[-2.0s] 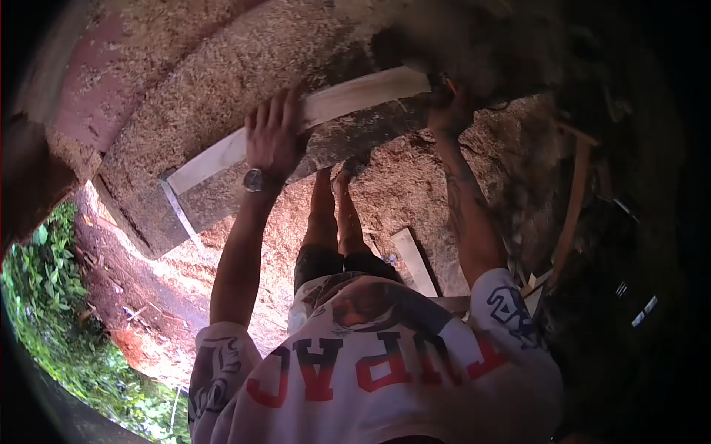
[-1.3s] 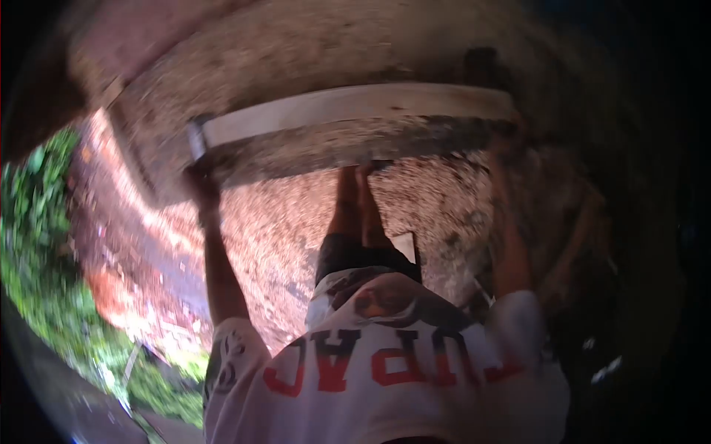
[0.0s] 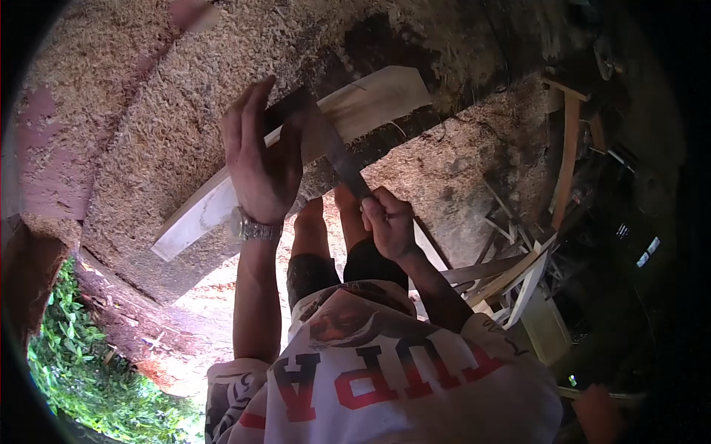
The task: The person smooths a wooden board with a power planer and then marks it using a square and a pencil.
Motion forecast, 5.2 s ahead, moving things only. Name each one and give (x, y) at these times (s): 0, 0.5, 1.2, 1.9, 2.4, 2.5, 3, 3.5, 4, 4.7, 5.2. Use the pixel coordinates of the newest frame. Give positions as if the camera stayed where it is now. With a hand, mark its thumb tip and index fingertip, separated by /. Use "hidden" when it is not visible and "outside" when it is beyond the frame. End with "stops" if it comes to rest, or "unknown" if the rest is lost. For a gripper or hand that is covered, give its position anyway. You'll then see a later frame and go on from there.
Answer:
metal try square: (330, 139) (315, 104) (364, 78) (360, 77) (359, 78) (359, 79) (362, 80) (370, 79) (369, 89) (360, 90) (356, 89)
yellow pencil: hidden (440, 181) (413, 128) (406, 131) (408, 136) (405, 133) (411, 144) (410, 131) (419, 139) (419, 130) (421, 145)
left hand: (290, 117)/(274, 87) (315, 112)/(314, 87) (336, 104)/(334, 73) (337, 105)/(334, 73) (338, 105)/(333, 76) (339, 106)/(334, 76) (340, 105)/(335, 76) (340, 101)/(336, 76) (339, 101)/(342, 92) (339, 99)/(337, 87) (341, 100)/(343, 93)
right hand: (368, 198)/(368, 215) (454, 171)/(412, 155) (397, 122)/(391, 97) (391, 128)/(383, 101) (392, 130)/(383, 104) (390, 127)/(382, 100) (395, 136)/(388, 110) (397, 121)/(387, 97) (397, 125)/(388, 105) (400, 118)/(387, 92) (399, 128)/(384, 107)

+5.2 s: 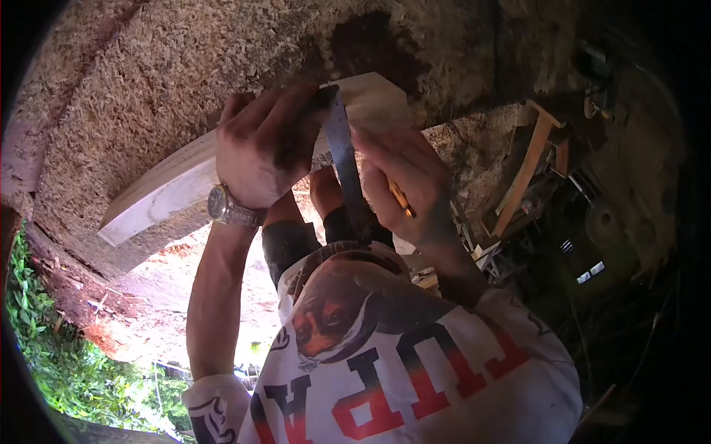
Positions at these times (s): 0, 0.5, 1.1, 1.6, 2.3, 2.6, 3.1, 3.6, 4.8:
curved wooden board: (258, 147) (258, 147) (258, 147) (272, 144) (261, 119) (259, 131) stops
metal try square: (340, 142) (344, 147) (352, 151) (453, 175) (424, 156) (427, 158) (449, 198) (300, 256) (320, 158)
yellow pencil: (391, 185) (397, 212) (383, 204) (437, 232) (426, 219) hidden hidden hidden (366, 163)
left hand: (314, 114)/(319, 107) (319, 115)/(325, 99) (322, 127)/(320, 85) (274, 160)/(269, 122) (243, 150)/(263, 99) (315, 151)/(340, 96) (330, 217)/(348, 206) (329, 251)/(316, 198) (327, 169)/(347, 129)
right hand: (372, 159)/(361, 137) (379, 198)/(374, 184) (365, 181)/(354, 202) (440, 210)/(415, 219) (422, 193)/(404, 208) (431, 175)/(414, 187) (456, 210)/(435, 207) (459, 200)/(448, 177) (353, 152)/(332, 150)

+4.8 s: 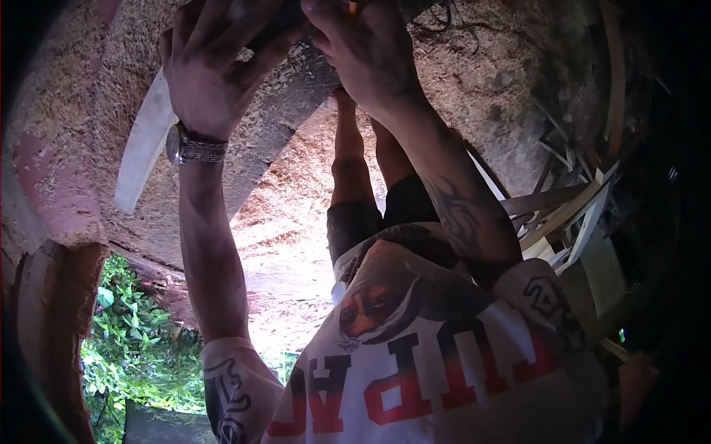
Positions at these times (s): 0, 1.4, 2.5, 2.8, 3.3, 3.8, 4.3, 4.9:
metal try square: (278, 24) (284, 3) outside outside outside outside outside outside
yellow pencil: (352, 7) outside outside outside outside outside outside (360, 1)
right hand: outside/(298, 14) outside outside outside outside outside outside outside/(327, 29)

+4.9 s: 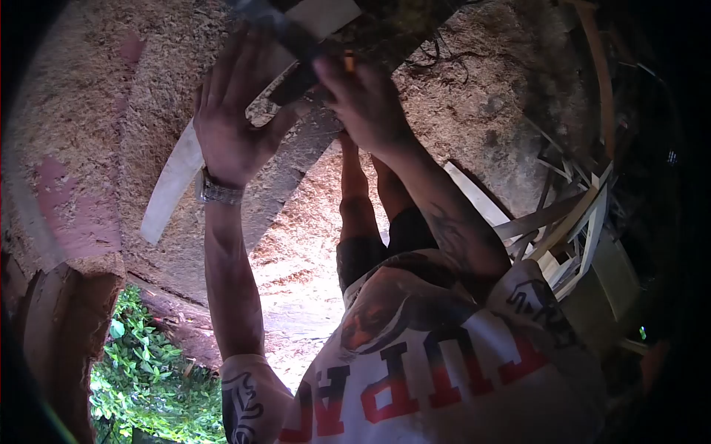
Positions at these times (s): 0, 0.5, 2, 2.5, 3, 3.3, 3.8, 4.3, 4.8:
curved wooden board: (231, 98) (266, 104) (268, 126) stops
metal try square: (293, 38) (410, 72) (345, 115) (344, 110) (348, 114) (348, 114) (323, 81) (302, 59) (304, 61)
yellow pencil: (349, 64) (453, 134) (377, 108) (377, 109) (379, 112) (379, 111) (376, 114) (386, 108) (399, 100)
left hand: (304, 93)/(269, 32) (303, 121)/(267, 80) (345, 99)/(296, 59) (343, 99)/(296, 58) (342, 96)/(300, 56) (342, 96)/(299, 55) (333, 96)/(301, 56) (329, 93)/(293, 51) (329, 91)/(295, 49)
right hand: (325, 62)/(326, 90) (438, 109)/(420, 114) (360, 116)/(352, 124) (361, 115)/(353, 130) (363, 118)/(357, 133) (364, 117)/(358, 133) (355, 128)/(348, 118) (361, 117)/(356, 130) (365, 122)/(370, 139)

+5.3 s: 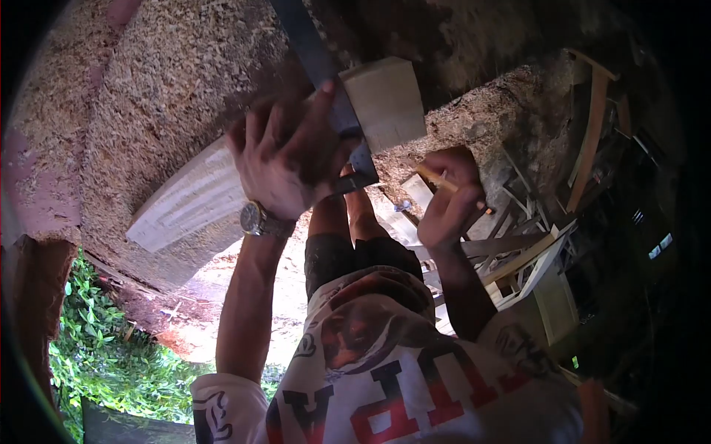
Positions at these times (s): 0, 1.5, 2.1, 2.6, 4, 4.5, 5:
metal try square: (333, 98) (345, 120) (355, 142) (363, 164) (362, 160) (355, 165) (361, 167)
yellow pencil: (447, 184) (404, 156) (415, 201) hidden (419, 188) (378, 175) (388, 176)
left hand: (350, 142)/(329, 84) (347, 141)/(338, 90) (357, 147)/(335, 95) (360, 149)/(335, 102) (363, 156)/(336, 102) (356, 149)/(331, 98) (362, 152)/(325, 99)
right hand: (450, 175)/(423, 155) (377, 148)/(373, 127) (390, 195)/(389, 181) (422, 193)/(420, 170) (401, 188)/(395, 175) (362, 183)/(342, 187) (372, 181)/(348, 190)

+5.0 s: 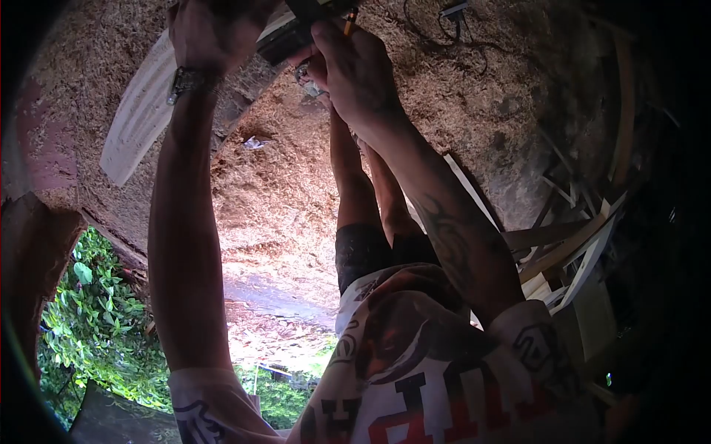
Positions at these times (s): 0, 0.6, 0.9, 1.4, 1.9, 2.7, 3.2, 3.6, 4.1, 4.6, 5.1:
curved wooden board: (204, 36) (204, 36) (204, 36) (204, 36) (204, 36) (174, 70) (163, 92) (121, 84) (112, 79) (112, 79) (106, 73)
metal try square: (302, 11) (299, 2) outside outside outside outside outside hidden hidden hidden hidden
yellow pencil: (348, 27) (347, 29) outside outside (375, 7) (357, 11) (342, 15) outside hidden hidden hidden
left hand: outside outside outside outside outside outside (186, 88)/(140, 54) (118, 71)/(119, 76) (84, 173)/(74, 183) (100, 189)/(91, 203) (92, 75)/(94, 142)
right hand: (321, 27)/(301, 57) (322, 27)/(305, 51) outside outside (318, 7)/(331, 7) (417, 3)/(432, 29) outside outside unknown

